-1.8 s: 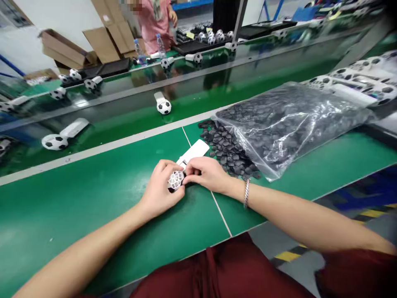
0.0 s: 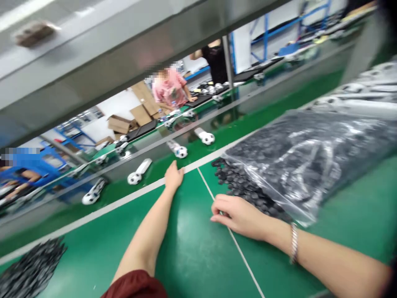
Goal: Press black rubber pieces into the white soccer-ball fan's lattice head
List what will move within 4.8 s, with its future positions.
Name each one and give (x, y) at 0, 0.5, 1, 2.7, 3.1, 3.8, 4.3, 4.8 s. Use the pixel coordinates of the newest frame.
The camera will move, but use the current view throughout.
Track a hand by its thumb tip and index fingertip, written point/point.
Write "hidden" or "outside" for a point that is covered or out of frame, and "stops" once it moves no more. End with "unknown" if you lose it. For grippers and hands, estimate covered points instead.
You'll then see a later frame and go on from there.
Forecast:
white soccer-ball handheld fan: (94, 192) (94, 192) (94, 192) (142, 178) (184, 205) (196, 209) (197, 207) (201, 213)
small black rubber piece: hidden hidden hidden hidden (218, 192) (211, 211) (209, 212) (212, 220)
left hand: (186, 165)/(180, 157) (188, 176)/(186, 179) (188, 177)/(186, 182) (151, 183)/(146, 175) (192, 224)/(199, 196) (214, 219)/(204, 192) (214, 214)/(205, 194) (220, 233)/(201, 195)

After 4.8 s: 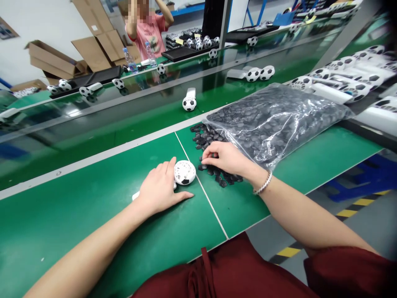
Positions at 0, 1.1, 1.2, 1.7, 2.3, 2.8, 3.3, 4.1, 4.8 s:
white soccer-ball handheld fan: (178, 175) (171, 175) (171, 175) (171, 175) (171, 175) (172, 174) (164, 172) (175, 172) (176, 171)
small black rubber piece: (185, 181) (173, 182) (173, 182) (173, 183) (173, 185) (174, 186) hidden hidden hidden
small black rubber piece: (202, 163) (191, 162) (193, 164) (191, 164) (185, 179) (186, 179) (171, 187) (171, 194) (173, 193)
small black rubber piece: hidden hidden hidden hidden hidden hidden (199, 161) (189, 174) (186, 187)
left hand: (192, 192)/(175, 159) (187, 186)/(177, 161) (187, 186)/(178, 162) (187, 186)/(178, 163) (188, 182)/(178, 165) (187, 181)/(178, 165) (177, 192)/(175, 166) (178, 196)/(187, 173) (188, 191)/(189, 175)
right hand: (203, 161)/(204, 161) (196, 163)/(189, 163) (195, 166)/(191, 166) (195, 164)/(191, 165) (186, 179)/(190, 179) (185, 181)/(191, 177) (199, 157)/(200, 157) (193, 173)/(189, 174) (186, 189)/(185, 182)

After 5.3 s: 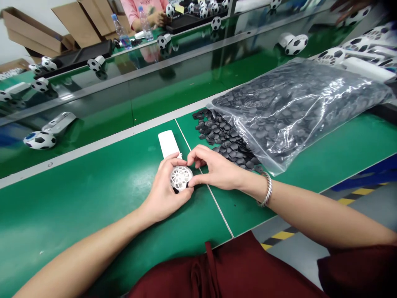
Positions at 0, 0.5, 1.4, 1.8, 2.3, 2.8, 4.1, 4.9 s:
white soccer-ball handheld fan: (176, 166) (173, 167) (172, 173) (179, 172) (183, 173) (182, 173) (179, 175) (160, 158)
small black rubber piece: (176, 190) (162, 190) hidden hidden hidden hidden hidden hidden
small black rubber piece: (189, 184) (178, 188) (154, 194) (157, 193) (164, 193) (164, 193) hidden hidden
small black rubber piece: hidden (208, 145) (194, 153) (178, 185) (178, 189) (178, 188) (177, 187) hidden
left hand: (189, 186)/(186, 166) (177, 191)/(172, 167) (165, 194)/(169, 169) (169, 193)/(175, 167) (180, 192)/(181, 170) (180, 189)/(180, 170) (182, 188)/(178, 174) (141, 162)/(148, 155)
right hand: (188, 187)/(190, 168) (210, 143)/(210, 144) (197, 156)/(192, 154) (189, 186)/(177, 193) (182, 190)/(178, 192) (179, 184)/(186, 176) (174, 184)/(184, 175) (191, 170)/(192, 161)

